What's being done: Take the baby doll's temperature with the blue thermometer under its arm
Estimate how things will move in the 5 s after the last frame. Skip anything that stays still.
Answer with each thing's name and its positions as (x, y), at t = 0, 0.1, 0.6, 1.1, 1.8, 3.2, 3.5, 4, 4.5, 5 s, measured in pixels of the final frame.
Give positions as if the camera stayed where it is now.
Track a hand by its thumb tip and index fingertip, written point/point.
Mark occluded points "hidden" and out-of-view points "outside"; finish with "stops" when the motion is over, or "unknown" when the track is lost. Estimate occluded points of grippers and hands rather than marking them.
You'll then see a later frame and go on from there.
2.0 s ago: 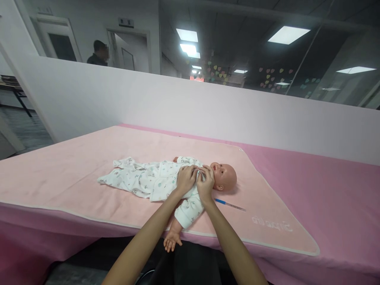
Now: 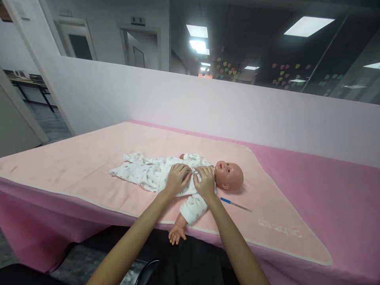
left hand: (191, 172)/(192, 173) (191, 173)/(192, 173) (191, 173)/(192, 173) (190, 170)/(193, 172) (184, 171)/(186, 172) (181, 175)/(183, 172) (180, 173)/(183, 172) (174, 171)/(174, 172) stops
right hand: (197, 174)/(194, 170) (196, 174)/(193, 171) (196, 173)/(194, 175) (194, 174)/(192, 172) (197, 173)/(193, 172) (198, 172)/(194, 172) (198, 172)/(194, 172) (198, 172)/(195, 171) (208, 174)/(202, 167) (211, 173)/(204, 164)

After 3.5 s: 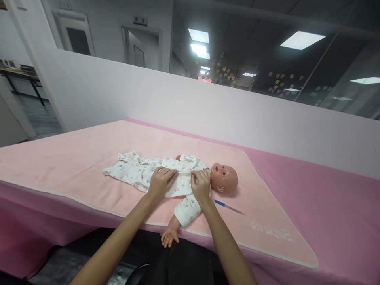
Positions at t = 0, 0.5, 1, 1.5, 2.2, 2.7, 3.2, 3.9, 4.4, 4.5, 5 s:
blue-tipped thermometer: (229, 207) (229, 207) (229, 207) (229, 207) (232, 208) (214, 170) hidden hidden hidden hidden hidden
left hand: (177, 175)/(179, 174) (170, 173)/(170, 174) (172, 173)/(173, 173) (170, 172)/(171, 173) (200, 166)/(203, 167) (196, 156)/(197, 161) (188, 157)/(191, 152) (188, 165)/(196, 158) stops
right hand: (195, 174)/(191, 174) (195, 174)/(192, 173) (205, 177)/(198, 169) (207, 175)/(200, 167) (247, 214)/(242, 214) (223, 172)/(219, 172) (206, 165)/(202, 165) (210, 175)/(206, 174) (231, 165)/(224, 168) stops

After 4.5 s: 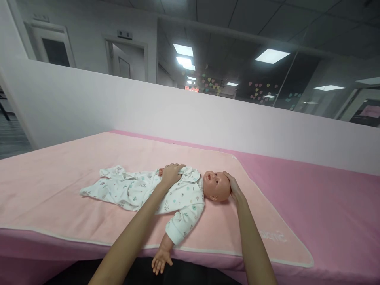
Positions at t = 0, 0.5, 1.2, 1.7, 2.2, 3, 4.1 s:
blue-tipped thermometer: hidden hidden hidden hidden hidden (222, 201) (227, 217)
left hand: (179, 174)/(186, 166) (179, 173)/(185, 166) (180, 174)/(185, 166) (196, 180)/(198, 174) (186, 166)/(187, 166) (187, 167)/(188, 172) (194, 176)/(195, 176)
right hand: (223, 172)/(216, 175) (222, 171)/(217, 174) (223, 173)/(219, 173) (223, 172)/(220, 175) (226, 169)/(224, 168) (238, 204)/(236, 202) (197, 181)/(192, 178)

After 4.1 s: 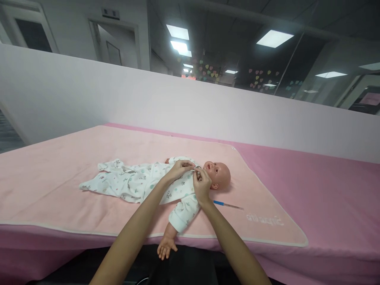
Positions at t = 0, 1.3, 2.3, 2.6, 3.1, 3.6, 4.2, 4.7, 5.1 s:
left hand: (194, 167)/(195, 167) (192, 168)/(195, 168) (192, 171)/(195, 170) (195, 174)/(197, 169) (196, 174)/(197, 171) (194, 169)/(195, 168) (195, 169)/(195, 166) (187, 173)/(189, 173) (181, 177)/(181, 176)
right hand: (198, 171)/(193, 169) (196, 172)/(194, 171) (197, 173)/(195, 172) (198, 173)/(195, 171) (199, 172)/(196, 170) (196, 175)/(192, 170) (196, 174)/(195, 166) (196, 171)/(193, 171) (185, 171)/(182, 173)

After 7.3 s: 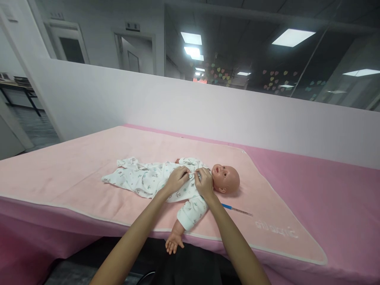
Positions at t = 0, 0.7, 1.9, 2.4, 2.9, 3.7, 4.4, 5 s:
left hand: (190, 173)/(190, 176) (185, 174)/(185, 175) (178, 181)/(179, 179) (178, 181)/(178, 179) (178, 182)/(177, 180) (178, 181)/(178, 179) (178, 180)/(178, 179) (175, 181)/(178, 179)
right hand: (197, 173)/(195, 174) (202, 172)/(197, 169) (181, 179)/(179, 180) stops

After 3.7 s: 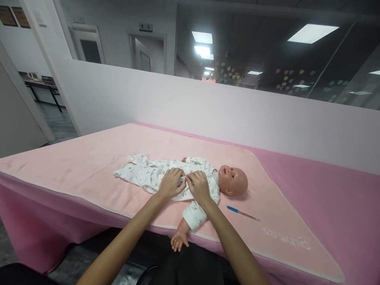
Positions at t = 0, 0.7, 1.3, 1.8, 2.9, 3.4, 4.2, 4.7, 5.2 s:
blue-tipped thermometer: (243, 213) (243, 213) (243, 213) (243, 213) (243, 213) (243, 213) (243, 213) (241, 204) (235, 208)
left hand: (184, 180)/(184, 178) (185, 179)/(184, 178) (181, 180)/(184, 178) (181, 180)/(183, 179) (183, 180)/(183, 178) (177, 173)/(176, 176) (185, 176)/(186, 177) (183, 173)/(187, 171) (209, 174)/(211, 174)
right hand: (188, 178)/(186, 179) (189, 177)/(187, 178) (189, 176)/(187, 178) (190, 177)/(187, 177) (191, 175)/(190, 175) (192, 175)/(190, 175) (257, 220)/(256, 220) (247, 196)/(246, 198) (236, 194)/(239, 207)

